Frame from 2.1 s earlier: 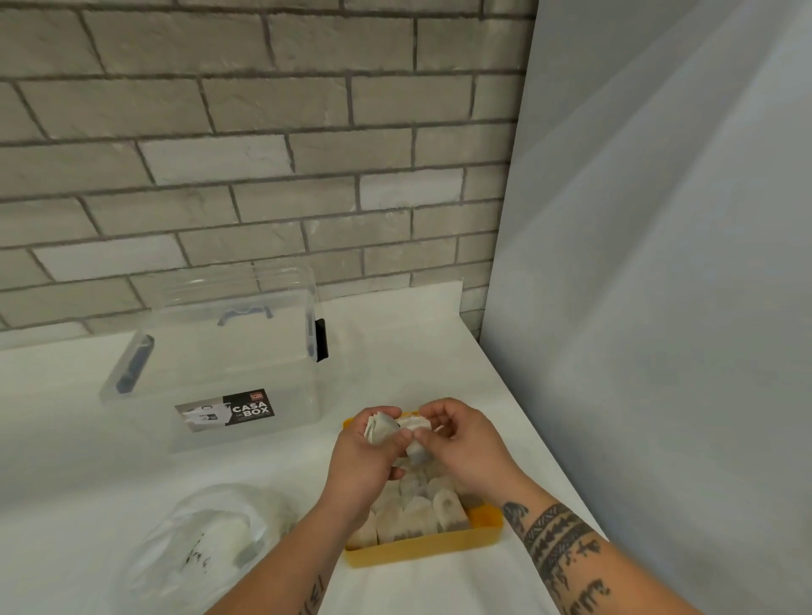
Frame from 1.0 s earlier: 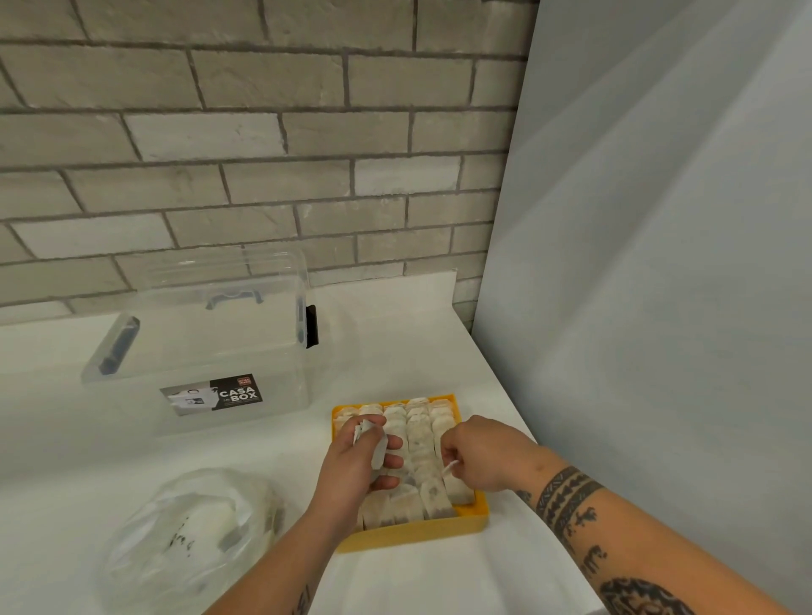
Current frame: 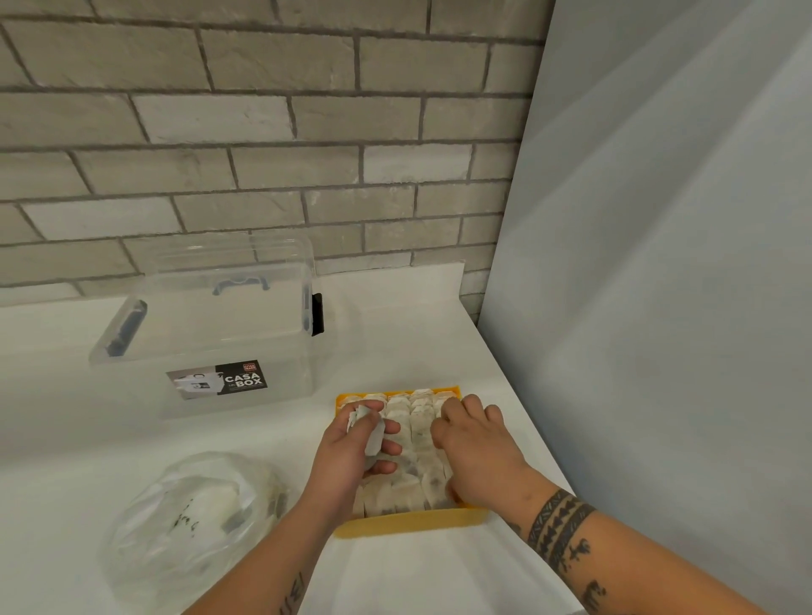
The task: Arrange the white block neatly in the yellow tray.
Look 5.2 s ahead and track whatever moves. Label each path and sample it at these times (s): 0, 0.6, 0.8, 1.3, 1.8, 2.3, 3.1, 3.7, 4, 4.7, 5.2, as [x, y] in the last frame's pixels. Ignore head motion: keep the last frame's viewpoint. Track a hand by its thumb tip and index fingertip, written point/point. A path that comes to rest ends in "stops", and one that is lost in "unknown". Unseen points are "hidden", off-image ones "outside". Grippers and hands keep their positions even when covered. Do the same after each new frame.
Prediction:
small stack of white sachets: [369, 430] [357, 435] [364, 431] [397, 433] [376, 414] [390, 411] [378, 436] [373, 437] [374, 436] [410, 438] [397, 436]
white sachet: hidden hidden hidden hidden [418, 432] [434, 416] [464, 473] [459, 477] hidden hidden hidden
left hand: [375, 413]/[385, 409] [362, 413]/[372, 407] [370, 411]/[378, 403] [408, 422]/[403, 412] [407, 416]/[398, 411] [423, 417]/[415, 407] [398, 435]/[399, 425] [396, 436]/[395, 424] [393, 434]/[390, 420] [426, 458]/[425, 404] [410, 442]/[409, 415]
right hand: [455, 473]/[442, 438] [436, 488]/[438, 475] [450, 465]/[449, 445] [427, 412]/[423, 399] [438, 436]/[435, 435] [438, 413]/[439, 409] [472, 469]/[456, 465] [456, 465]/[445, 439] [462, 478]/[447, 435] [409, 426]/[408, 425] [420, 423]/[415, 412]

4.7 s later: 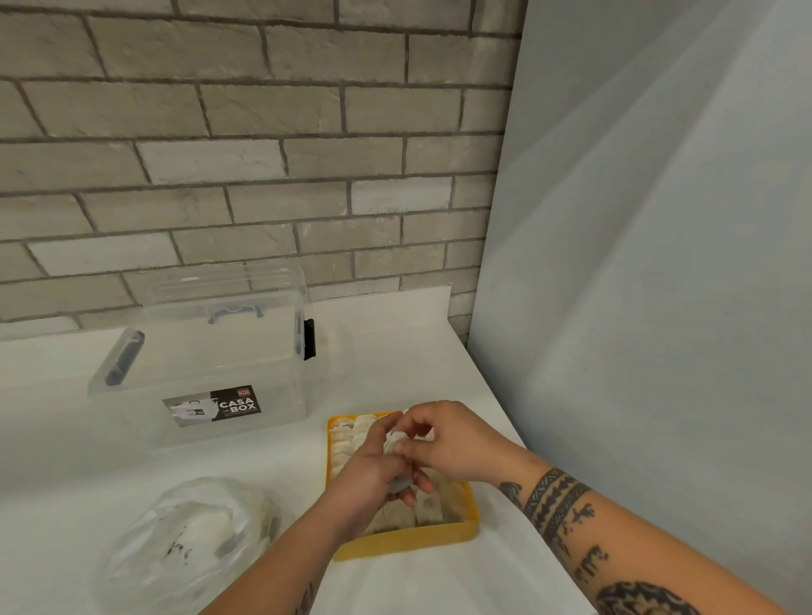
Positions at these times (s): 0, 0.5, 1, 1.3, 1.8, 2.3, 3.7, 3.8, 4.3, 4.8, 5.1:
small stack of white sachets: [397, 454] [385, 453] [376, 459] [377, 465] [371, 462] [369, 462] [345, 513] [345, 515] [341, 516] hidden hidden
white sachet: hidden [412, 454] [422, 463] [447, 465] [446, 493] [443, 501] hidden hidden hidden hidden hidden
left hand: [413, 474]/[413, 422] [399, 459]/[397, 433] [396, 463]/[396, 450] [389, 471]/[395, 450] [386, 466]/[386, 445] [382, 466]/[382, 444] [314, 503]/[320, 492] [315, 502]/[321, 492] [287, 469]/[294, 462] [213, 531]/[212, 527] [229, 535]/[225, 514]
right hand: [396, 443]/[396, 442] [407, 440]/[402, 430] [420, 454]/[407, 451] [444, 462]/[436, 466] [452, 487]/[443, 489] [457, 507]/[444, 477] [349, 503]/[352, 501] [347, 517]/[350, 501] [328, 481]/[340, 470] [238, 537]/[256, 504] [261, 507]/[246, 490]

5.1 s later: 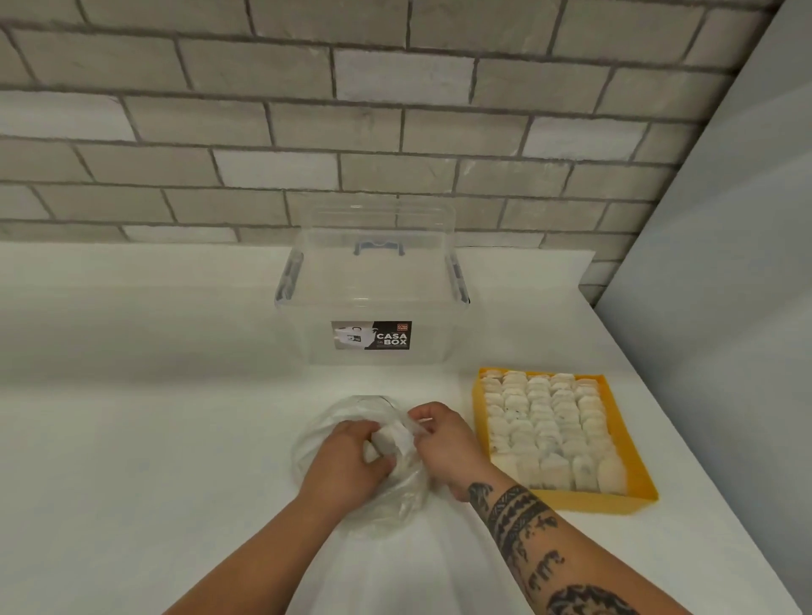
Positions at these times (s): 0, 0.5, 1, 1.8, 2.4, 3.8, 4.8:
clear plastic bag: [365, 462] [366, 461] [368, 460] [374, 472] [375, 457] [368, 451] [383, 453]
handful of white sachets: hidden [382, 453] [336, 443] [348, 427] [386, 452] [338, 405] [342, 407]
left hand: [396, 458]/[383, 437] [378, 438]/[376, 439] [342, 431]/[345, 441] [354, 411]/[371, 424] [407, 449]/[390, 465] [342, 393]/[337, 393] [338, 398]/[335, 391]
right hand: [424, 439]/[408, 420] [425, 446]/[407, 417] [395, 409]/[383, 385] [361, 437]/[374, 399] [420, 462]/[420, 426] [397, 430]/[375, 397] [416, 368]/[408, 365]

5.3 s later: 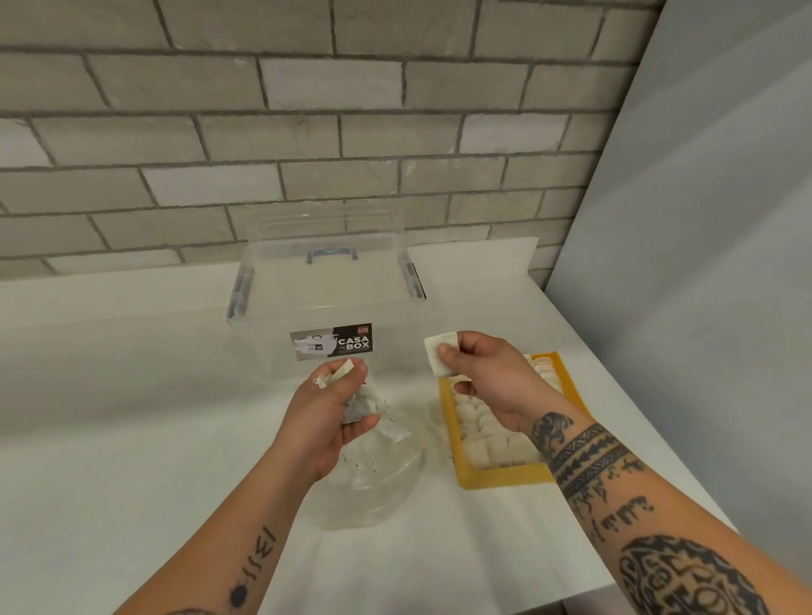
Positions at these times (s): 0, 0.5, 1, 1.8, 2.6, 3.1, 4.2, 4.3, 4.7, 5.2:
handful of white sachets: [351, 393] [464, 413] [462, 421] [467, 414] [469, 423] [464, 424] [461, 434] [462, 434] [488, 416] [505, 415]
white sachet: [441, 354] [488, 389] [498, 444] [498, 424] [503, 430] [521, 395] [493, 429] [490, 428] hidden hidden
white sachet: hidden hidden hidden hidden hidden hidden hidden hidden [506, 408] [533, 413]
left hand: [366, 361]/[364, 362] [496, 403]/[484, 401] [465, 395]/[463, 401] [461, 396]/[468, 394] [462, 405]/[466, 402] [457, 409]/[463, 403] [450, 414]/[452, 401] [451, 414]/[452, 402] [480, 397]/[485, 399] [518, 417]/[517, 402]
right hand: [439, 348]/[432, 350] [485, 389]/[490, 383] [511, 452]/[506, 442] [520, 430]/[500, 407] [504, 421]/[509, 422] [522, 387]/[528, 391] [494, 422]/[488, 424] [490, 426]/[483, 418] [511, 394]/[507, 388] [530, 390]/[531, 393]

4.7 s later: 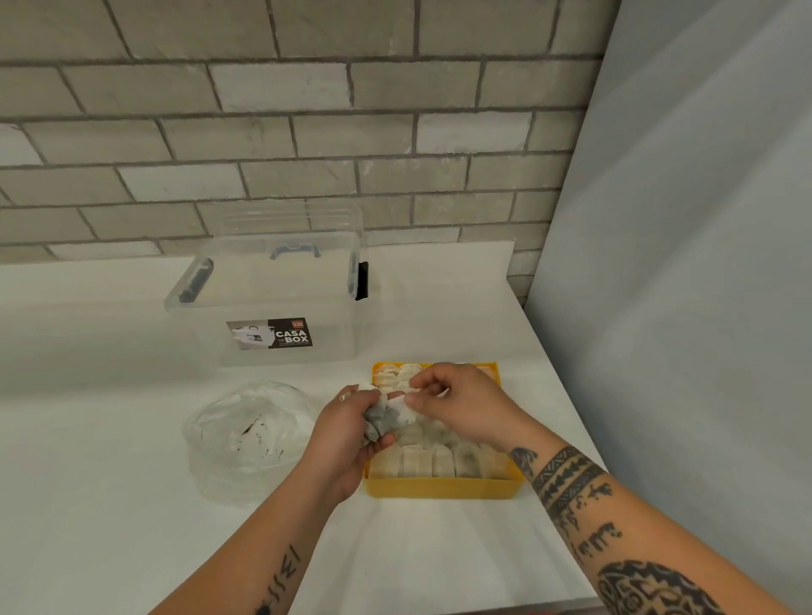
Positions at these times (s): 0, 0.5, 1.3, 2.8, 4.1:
handful of white sachets: [383, 416] [402, 417] [383, 410] [404, 389] [377, 412]
white sachet: [403, 410] [432, 417] [446, 456] hidden hidden
white sachet: hidden hidden hidden [432, 386] [443, 451]
left hand: [380, 397]/[381, 398] [415, 421]/[419, 405] [394, 416]/[400, 405] [452, 396]/[419, 388] [396, 406]/[399, 403]
right hand: [407, 395]/[411, 390] [433, 393]/[431, 396] [451, 455]/[438, 438] [434, 384]/[424, 368] [449, 444]/[438, 426]

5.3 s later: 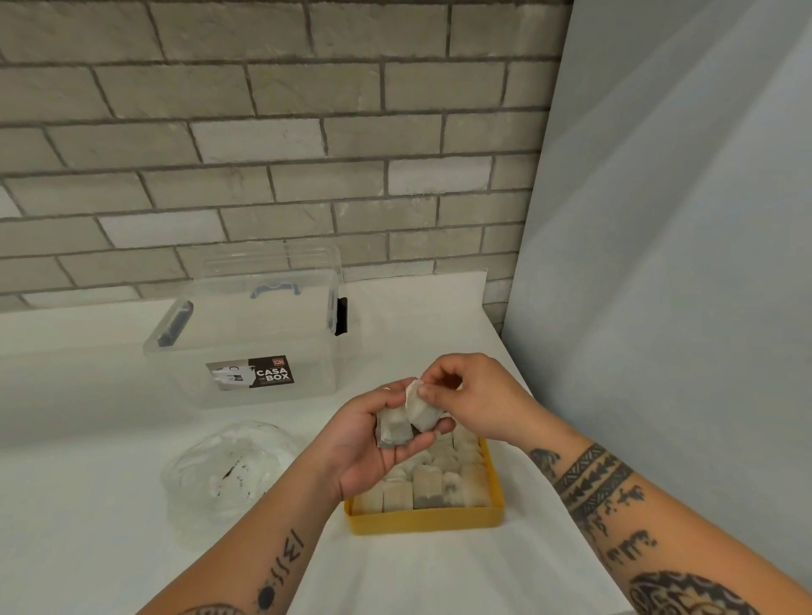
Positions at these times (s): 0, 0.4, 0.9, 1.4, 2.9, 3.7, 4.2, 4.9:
handful of white sachets: [393, 427] [403, 427] [421, 471] [413, 463] [408, 414] [379, 447] [377, 443] [389, 439]
white sachet: [422, 406] [438, 418] [455, 486] [452, 486] hidden hidden hidden hidden
white sachet: hidden hidden hidden hidden [426, 414] [475, 477] [475, 484] [482, 481]
left hand: [416, 400]/[435, 388] [439, 426]/[428, 428] [429, 465]/[433, 463] [424, 460]/[432, 448] [419, 412]/[434, 408] [402, 453]/[402, 445] [397, 442]/[391, 424] [392, 428]/[397, 423]
right hand: [419, 385]/[421, 391] [433, 423]/[430, 408] [460, 479]/[452, 471] [463, 469]/[459, 464] [422, 403]/[419, 398] [477, 459]/[465, 457] [479, 472]/[472, 464] [444, 400]/[444, 401]

